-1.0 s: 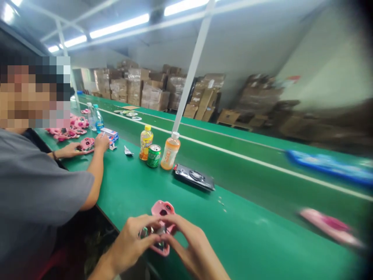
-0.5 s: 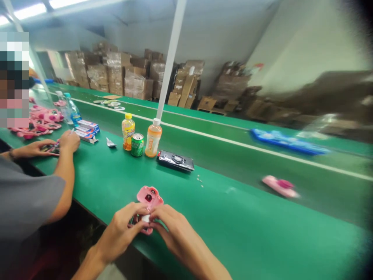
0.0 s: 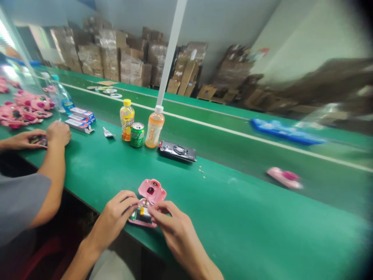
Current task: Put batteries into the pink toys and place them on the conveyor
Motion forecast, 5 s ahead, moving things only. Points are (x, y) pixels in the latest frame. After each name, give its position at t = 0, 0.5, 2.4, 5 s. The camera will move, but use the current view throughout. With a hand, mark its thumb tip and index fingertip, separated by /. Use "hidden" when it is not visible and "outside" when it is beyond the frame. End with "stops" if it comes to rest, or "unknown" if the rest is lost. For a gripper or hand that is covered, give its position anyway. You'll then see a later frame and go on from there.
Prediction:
pink toy camera: (147, 204) (148, 201) (141, 196) hidden
small silver battery with yellow tape: (145, 212) (142, 211) (138, 202) hidden
left hand: (136, 204)/(142, 206) (134, 205)/(140, 204) (87, 146)/(90, 147) (167, 205)/(167, 191)
right hand: (159, 216)/(145, 213) (152, 216)/(141, 213) (148, 184)/(141, 185) (271, 149)/(262, 167)

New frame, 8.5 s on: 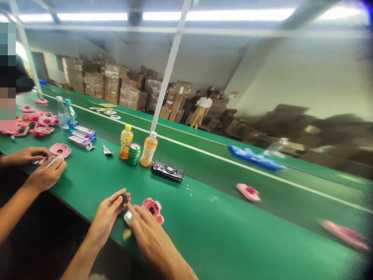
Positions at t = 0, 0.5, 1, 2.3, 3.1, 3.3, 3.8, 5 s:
pink toy camera: (150, 212) (150, 212) (150, 212) (149, 213) (146, 215) (146, 215) (149, 214) (143, 213)
small silver battery with yellow tape: (124, 199) (128, 202) (133, 208) (145, 228) (142, 232) (141, 229) (145, 228) (140, 221)
left hand: (125, 195)/(127, 190) (128, 198)/(128, 190) (136, 208)/(137, 206) (136, 218)/(141, 220) (135, 218)/(139, 220) (135, 219)/(139, 220) (137, 234)/(142, 224) (129, 222)/(137, 220)

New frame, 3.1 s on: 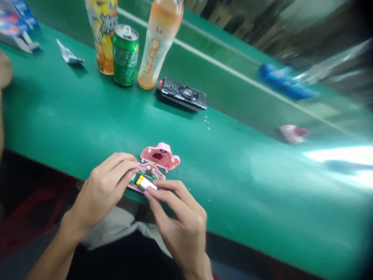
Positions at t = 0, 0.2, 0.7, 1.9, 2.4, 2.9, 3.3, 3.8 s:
pink toy camera: (153, 167) (153, 168) (158, 165) (151, 176) hidden (143, 126) (176, 120) (182, 131)
left hand: (134, 168)/(140, 169) (135, 169)/(141, 170) (139, 185)/(146, 173) (123, 182)/(139, 174) unknown
right hand: (152, 191)/(147, 193) (152, 186)/(146, 187) (153, 189)/(144, 176) (149, 148)/(156, 149) (150, 138)/(122, 140) (147, 133)/(146, 140) (197, 138)/(165, 134) (175, 148)/(174, 136)

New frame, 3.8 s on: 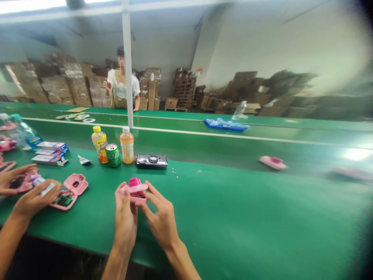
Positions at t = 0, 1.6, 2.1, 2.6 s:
pink toy camera: (134, 191) hidden (201, 164) (201, 164)
pink toy camera: (70, 192) (71, 192) (117, 199) (133, 209)
small silver battery with yellow tape: hidden hidden (89, 206) (109, 210)
left hand: (142, 195)/(137, 184) (75, 199)/(56, 190) (124, 215)/(115, 193) (106, 218)/(114, 201)

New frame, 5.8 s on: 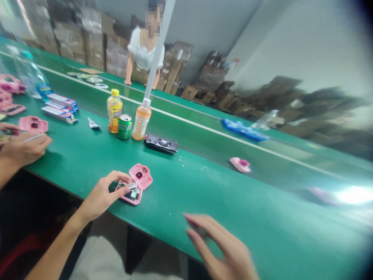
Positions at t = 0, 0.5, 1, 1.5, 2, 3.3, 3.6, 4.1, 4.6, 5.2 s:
pink toy camera: (135, 184) (134, 185) (137, 184) (137, 184) (136, 182) (136, 183) (137, 182) (140, 184) (140, 184) (143, 186)
small silver battery with yellow tape: (132, 186) (132, 186) (133, 193) (132, 192) (132, 187) (134, 191) (134, 191) (138, 194) stops
left hand: (129, 187)/(130, 182) (129, 190)/(132, 175) (127, 181)/(130, 185) (126, 180)/(129, 183) (127, 179)/(129, 182) (124, 186)/(132, 185) (125, 189)/(132, 188) (129, 199)/(133, 193) (131, 200)/(136, 193) (129, 198)/(136, 192)

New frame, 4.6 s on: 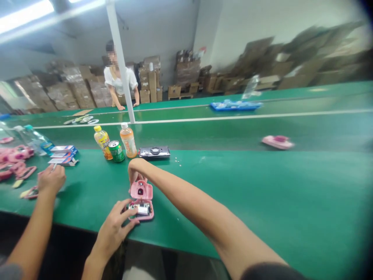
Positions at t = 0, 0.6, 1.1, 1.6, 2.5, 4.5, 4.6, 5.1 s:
pink toy camera: (140, 201) (141, 202) (121, 192) (117, 184) (132, 177) (198, 147) stops
pink toy camera: (32, 192) (32, 192) (32, 192) (32, 192) (32, 192) (32, 192) (32, 192) (78, 187)
small silver battery with yellow tape: (142, 210) (141, 210) (120, 198) hidden hidden hidden hidden hidden
left hand: (136, 219)/(140, 211) (132, 217)/(136, 210) (104, 197)/(110, 197) (103, 180)/(116, 172) (126, 173)/(127, 169) (49, 163)/(52, 161) unknown
right hand: (120, 180)/(132, 184) (128, 192)/(134, 188) (122, 178)/(116, 178) (115, 173)/(115, 172) (138, 180)/(140, 176) unknown

